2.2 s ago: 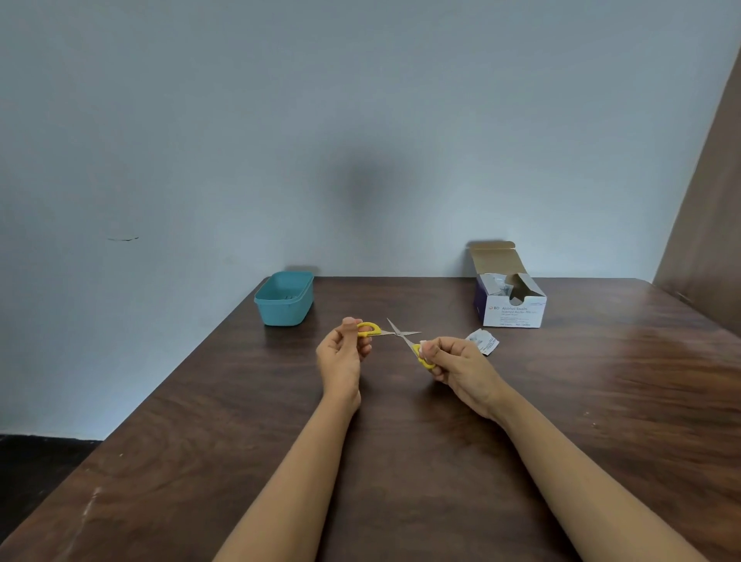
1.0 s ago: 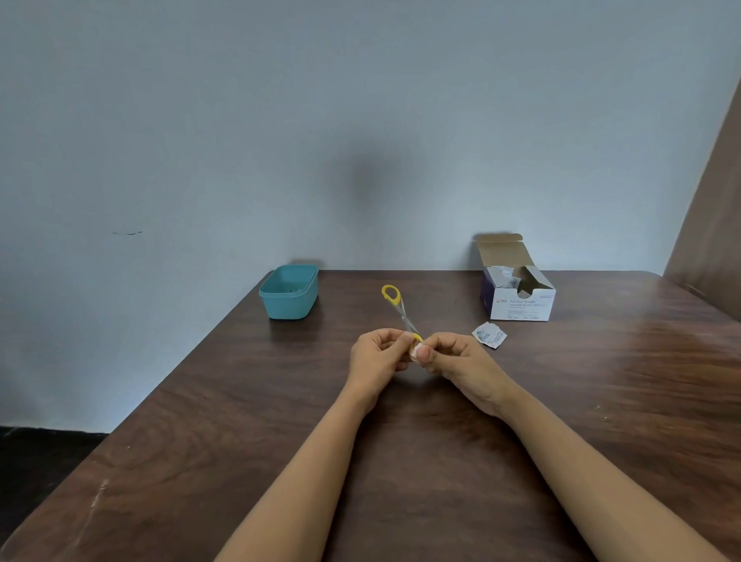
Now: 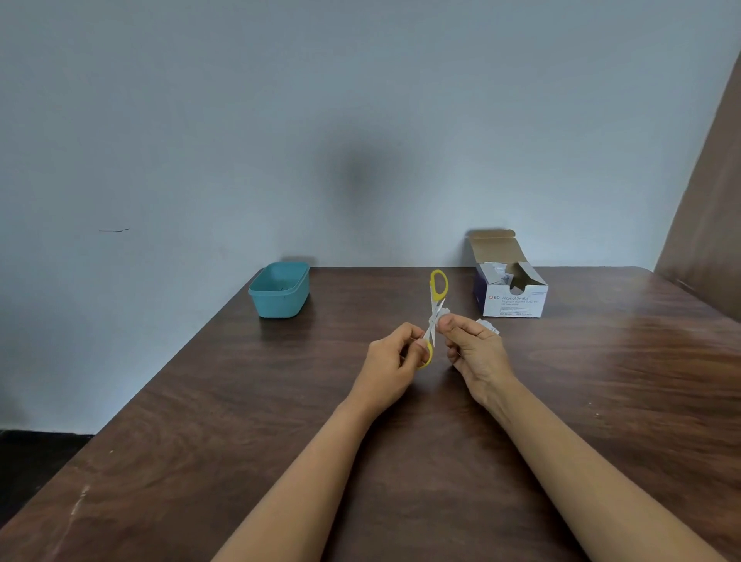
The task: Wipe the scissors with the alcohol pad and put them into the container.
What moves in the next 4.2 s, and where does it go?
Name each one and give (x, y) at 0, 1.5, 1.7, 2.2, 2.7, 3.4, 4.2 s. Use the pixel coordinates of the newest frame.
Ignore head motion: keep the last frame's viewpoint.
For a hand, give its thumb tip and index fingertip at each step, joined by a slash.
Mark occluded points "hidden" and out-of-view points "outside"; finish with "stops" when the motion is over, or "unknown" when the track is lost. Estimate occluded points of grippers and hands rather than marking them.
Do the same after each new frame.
small yellow-handled scissors: (434, 319) (446, 325) (446, 326) (446, 328) stops
white alcohol pad: (441, 316) (448, 318) (445, 321) (449, 320) (450, 321) (449, 319) (464, 312)
left hand: (421, 341)/(425, 350) (430, 341)/(419, 358) (430, 343)/(418, 359) (432, 344)/(419, 360) (431, 344)/(420, 361) (434, 343)/(423, 362) (437, 345)/(425, 364)
right hand: (437, 322)/(437, 317) (442, 322)/(444, 321) (440, 324)/(441, 324) (443, 322)/(443, 323) (445, 326)/(445, 324) (444, 322)/(449, 321) (457, 313)/(461, 317)

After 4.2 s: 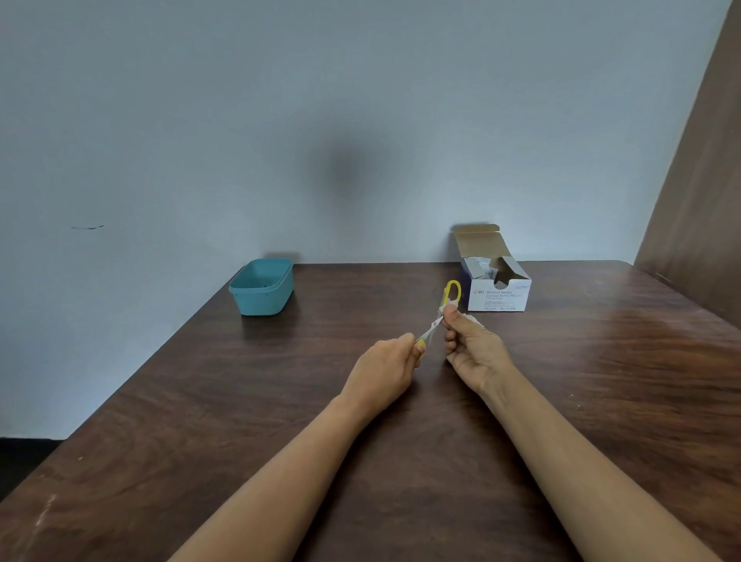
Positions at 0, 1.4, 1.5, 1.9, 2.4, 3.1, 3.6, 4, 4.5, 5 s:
small yellow-handled scissors: (435, 324) (409, 320) (405, 323) (385, 328) (387, 341) (402, 324) (433, 302) (435, 309) (438, 318) (445, 323)
white alcohol pad: (448, 307) (459, 311) (454, 317) (431, 339) (408, 360) (400, 338) (424, 312) (433, 308) (439, 307) (452, 306)
left hand: (421, 341)/(409, 360) (374, 307)/(384, 320) (370, 306)/(379, 317) (353, 294)/(358, 305) (365, 294)/(371, 311) (371, 284)/(383, 308) (418, 331)/(425, 349) (424, 337)/(427, 359) (426, 345)/(425, 369) (433, 350)/(424, 375)
right hand: (441, 309)/(445, 312) (460, 306)/(460, 314) (454, 314)/(455, 320) (426, 338)/(433, 346) (404, 363)/(407, 364) (399, 334)/(398, 339) (424, 311)/(426, 315) (434, 304)/(436, 311) (439, 303)/(442, 313) (450, 304)/(449, 308)

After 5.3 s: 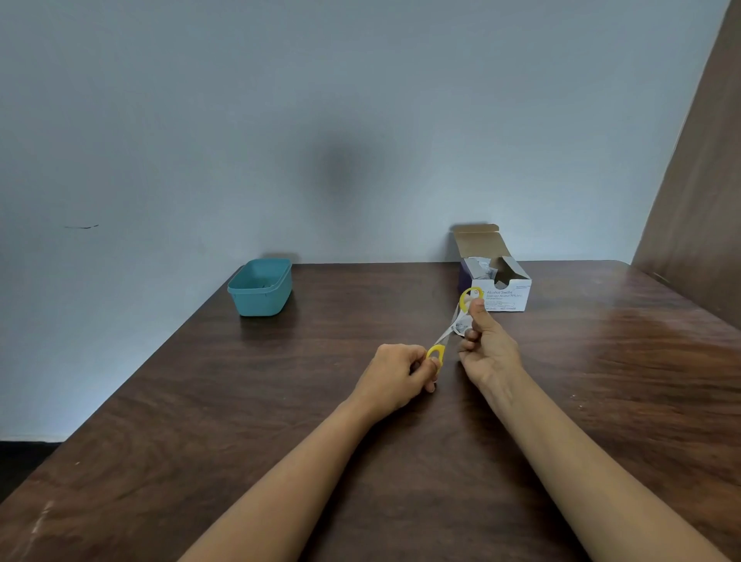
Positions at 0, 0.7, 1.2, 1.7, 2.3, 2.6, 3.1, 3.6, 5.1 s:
small yellow-handled scissors: (452, 328) (450, 322) (450, 313) (444, 314) (440, 312) (444, 319) (444, 323) (443, 311) (418, 309)
white alcohol pad: (474, 297) (471, 295) (478, 285) (463, 290) (446, 299) (463, 295) (462, 299) (472, 286) (436, 343)
left hand: (435, 355)/(431, 380) (437, 355)/(437, 378) (431, 343)/(435, 364) (427, 341)/(432, 370) (428, 333)/(430, 368) (431, 340)/(425, 372) (431, 342)/(423, 372) (420, 327)/(420, 364) (394, 319)/(392, 354)
right hand: (468, 299)/(472, 304) (471, 289)/(469, 297) (481, 280)/(483, 296) (459, 292)/(458, 287) (444, 301)/(446, 297) (459, 297)/(464, 297) (457, 298)/(465, 302) (475, 280)/(472, 288) (434, 341)/(436, 348)

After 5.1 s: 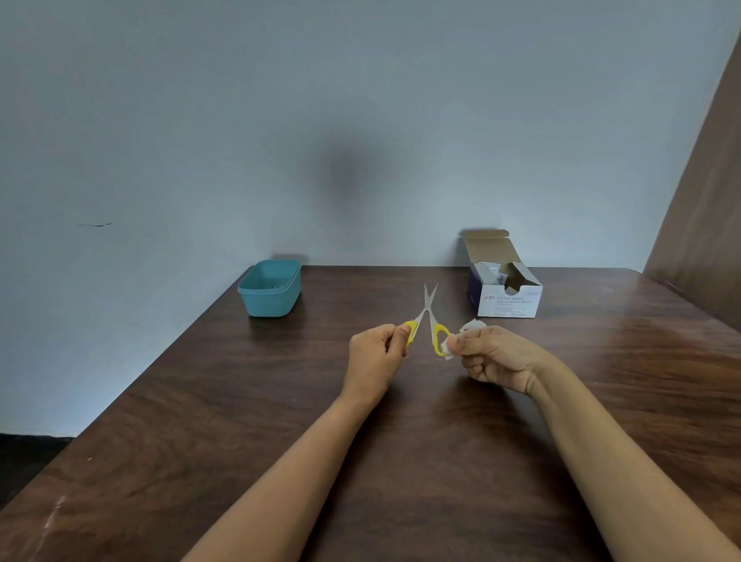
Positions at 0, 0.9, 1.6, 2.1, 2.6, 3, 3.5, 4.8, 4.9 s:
small yellow-handled scissors: (428, 313) (438, 327) (437, 327) (437, 329) (439, 327) (441, 324) (443, 324) (457, 336) (458, 336)
white alcohol pad: (447, 348) (439, 323) (434, 328) (436, 326) (438, 323) (439, 318) (442, 317) (462, 307) (464, 307)
left hand: (404, 322)/(402, 358) (421, 329)/(409, 361) (419, 329)/(405, 358) (419, 333)/(405, 359) (425, 330)/(409, 359) (424, 330)/(411, 358) (429, 330)/(413, 357) (439, 338)/(425, 366) (441, 338)/(428, 365)
right hand: (445, 345)/(446, 353) (434, 317)/(433, 324) (432, 318)/(435, 328) (430, 329)/(430, 329) (436, 323)/(433, 328) (436, 316)/(430, 324) (438, 316)/(442, 322) (460, 303)/(467, 313) (461, 304)/(469, 313)

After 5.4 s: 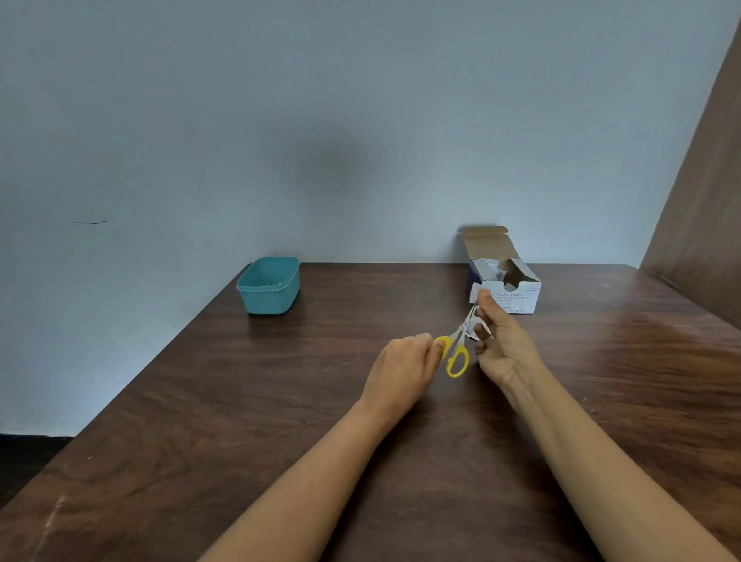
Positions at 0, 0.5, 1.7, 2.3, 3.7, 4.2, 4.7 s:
small yellow-handled scissors: (461, 333) (439, 318) (434, 315) (427, 315) (423, 295) (426, 299) (423, 324)
white alcohol pad: (477, 293) (440, 311) (439, 314) (435, 323) (429, 323) (422, 330) (441, 309)
left hand: (439, 335)/(423, 362) (420, 323)/(410, 355) (417, 321)/(411, 352) (409, 320)/(407, 349) (415, 320)/(416, 329) (410, 318)/(406, 314) (396, 317)/(402, 300)
right hand: (477, 291)/(483, 300) (440, 309)/(442, 316) (436, 314)/(436, 314) (430, 317)/(432, 324) (425, 324)/(422, 326) (420, 327)/(418, 331) (441, 302)/(441, 318)

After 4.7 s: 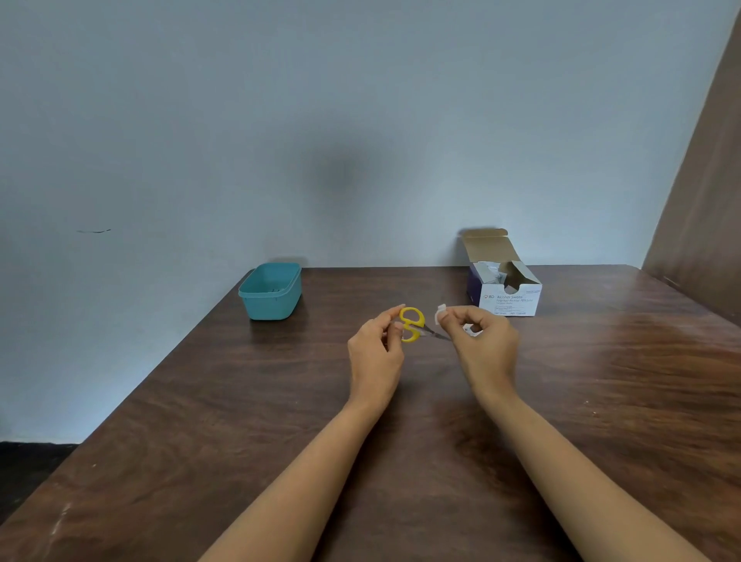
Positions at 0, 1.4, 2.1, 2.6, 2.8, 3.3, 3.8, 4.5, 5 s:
small yellow-handled scissors: (424, 328) (431, 329) (420, 349) (413, 347) (424, 350) (410, 348) (408, 350) (409, 347) (393, 335)
white alcohol pad: (441, 313) (434, 306) (436, 319) (427, 318) (411, 307) (410, 331) (428, 337) (416, 351) (453, 347)
left hand: (397, 321)/(403, 304) (409, 307)/(421, 326) (412, 311)/(411, 335) (406, 309)/(405, 333) (413, 312)/(412, 337) (392, 302)/(403, 325) (389, 299)/(397, 321) (387, 297)/(396, 318) (362, 286)/(375, 308)
right hand: (441, 306)/(441, 322) (429, 304)/(426, 312) (431, 318)/(433, 324) (421, 314)/(423, 319) (411, 304)/(408, 308) (407, 325)/(410, 333) (423, 331)/(430, 339) (411, 344)/(414, 349) (449, 343)/(450, 347)

